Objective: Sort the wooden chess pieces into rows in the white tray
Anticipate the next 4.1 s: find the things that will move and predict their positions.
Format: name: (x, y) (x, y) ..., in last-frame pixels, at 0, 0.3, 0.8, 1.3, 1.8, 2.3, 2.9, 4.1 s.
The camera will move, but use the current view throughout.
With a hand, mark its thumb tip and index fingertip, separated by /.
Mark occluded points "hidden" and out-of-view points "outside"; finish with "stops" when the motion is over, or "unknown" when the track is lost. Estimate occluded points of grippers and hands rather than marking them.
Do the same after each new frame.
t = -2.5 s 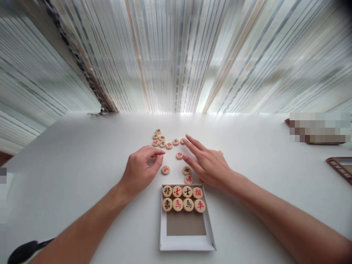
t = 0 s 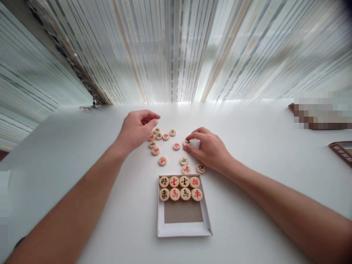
wooden chess piece with black chariot character: (186, 143) (188, 154) (188, 158) (190, 146) stops
left hand: (157, 123)/(160, 121) (178, 144)/(179, 142) (175, 142)/(179, 142) (191, 150)/(192, 144) (194, 150)/(193, 149) (196, 151)/(195, 149) (193, 150)/(195, 148) (194, 152)/(196, 145)
right hand: (185, 146)/(186, 143) (188, 149)/(187, 149) (189, 161)/(187, 156) (190, 151)/(183, 144) (189, 147)/(191, 147) (189, 151)/(189, 148) (189, 149)/(190, 149) (188, 155)/(189, 147)

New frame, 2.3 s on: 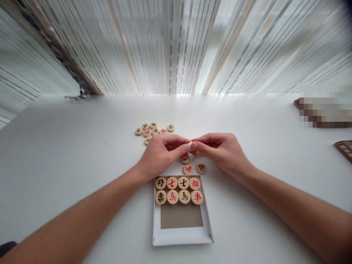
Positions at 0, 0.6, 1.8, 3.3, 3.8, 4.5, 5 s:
left hand: (196, 149)/(195, 147) (193, 148)/(195, 146) (195, 151)/(196, 143) (194, 152)/(197, 142) (196, 160)/(199, 145) (196, 150)/(193, 142) (196, 151)/(193, 141)
right hand: (189, 150)/(189, 146) (190, 148)/(190, 147) (188, 155)/(189, 145) (186, 160)/(192, 151) (187, 153)/(194, 154) (192, 149)/(186, 149) (192, 153)/(186, 148)

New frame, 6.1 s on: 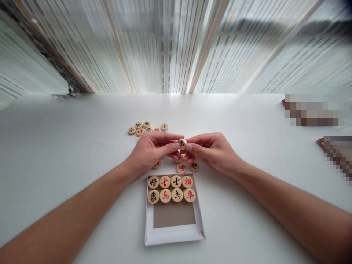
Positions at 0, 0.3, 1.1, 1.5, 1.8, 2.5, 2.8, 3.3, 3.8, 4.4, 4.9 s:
left hand: (184, 147)/(186, 137) (185, 148)/(186, 137) (186, 147)/(184, 138) (186, 145)/(184, 138) (189, 146)/(186, 140) (188, 151)/(187, 139) (188, 152)/(191, 141) (187, 148)/(190, 140) (188, 152)/(190, 143) (187, 147)/(186, 140) (187, 148)/(187, 145)
right hand: (185, 148)/(179, 144) (184, 149)/(178, 143) (183, 148)/(180, 138) (184, 147)/(180, 136) (184, 144)/(183, 148) (181, 152)/(181, 148) (181, 149)/(182, 151) (181, 155)/(180, 149) (180, 151)/(178, 157) (183, 144)/(176, 150) (182, 151)/(183, 151)

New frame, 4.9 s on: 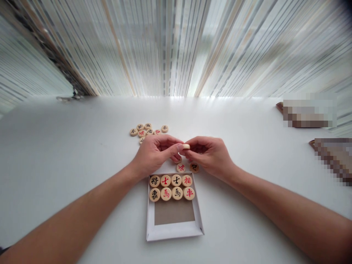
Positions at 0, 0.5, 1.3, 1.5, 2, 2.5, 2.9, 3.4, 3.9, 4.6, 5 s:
wooden chess piece with black chariot character: (186, 147) (186, 142) (160, 219) (158, 212) (155, 210) stops
left hand: (188, 146)/(187, 144) (185, 150)/(180, 139) (178, 137)/(181, 138) (177, 137)/(181, 139) (176, 138)/(181, 139) (174, 138)/(180, 139) (169, 135)/(177, 137) (166, 138)/(176, 139) (127, 115)/(132, 114) (137, 129)/(143, 125) (136, 130)/(139, 126)
right hand: (182, 150)/(183, 149) (182, 150)/(179, 142) (159, 222)/(160, 220) (159, 220)/(158, 217) (161, 217)/(158, 218) (161, 218)/(158, 219) (185, 147)/(191, 158) (188, 145)/(192, 156) (187, 146)/(192, 156) stops

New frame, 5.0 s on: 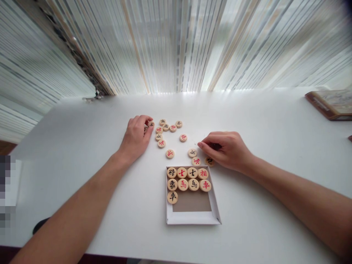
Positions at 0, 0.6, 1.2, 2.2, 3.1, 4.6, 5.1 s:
wooden chess piece with black chariot character: (151, 124) (181, 132) (199, 140) (199, 138) (200, 136) (203, 137) (206, 138)
left hand: (152, 126)/(154, 123) (189, 135)/(187, 128) (207, 142)/(198, 138) (204, 140)/(201, 135) (203, 138)/(202, 130) (206, 141)/(206, 133) (210, 146)/(209, 136)
right hand: (201, 143)/(205, 152) (202, 141)/(198, 138) (199, 144)/(200, 139) (196, 142)/(197, 137) (200, 141)/(198, 131) (199, 147)/(198, 141) (199, 143)/(197, 146)

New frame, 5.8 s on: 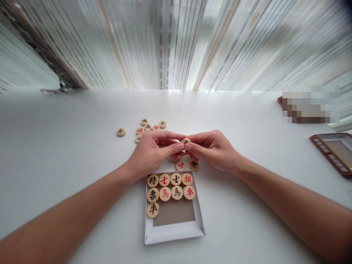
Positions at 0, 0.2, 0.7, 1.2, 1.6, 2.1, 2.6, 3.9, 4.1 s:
left hand: (193, 148)/(190, 140) (190, 148)/(188, 138) (189, 148)/(184, 139) (187, 147)/(185, 135) (187, 143)/(186, 132) (186, 143)/(185, 135) (190, 147)/(188, 136) (190, 148)/(195, 139) (189, 147)/(194, 137)
right hand: (182, 152)/(177, 149) (181, 155)/(177, 145) (183, 149)/(182, 137) (184, 149)/(180, 135) (185, 146)/(181, 133) (183, 151)/(183, 137) (183, 149)/(184, 139) (181, 145)/(189, 153) (185, 142)/(189, 152)

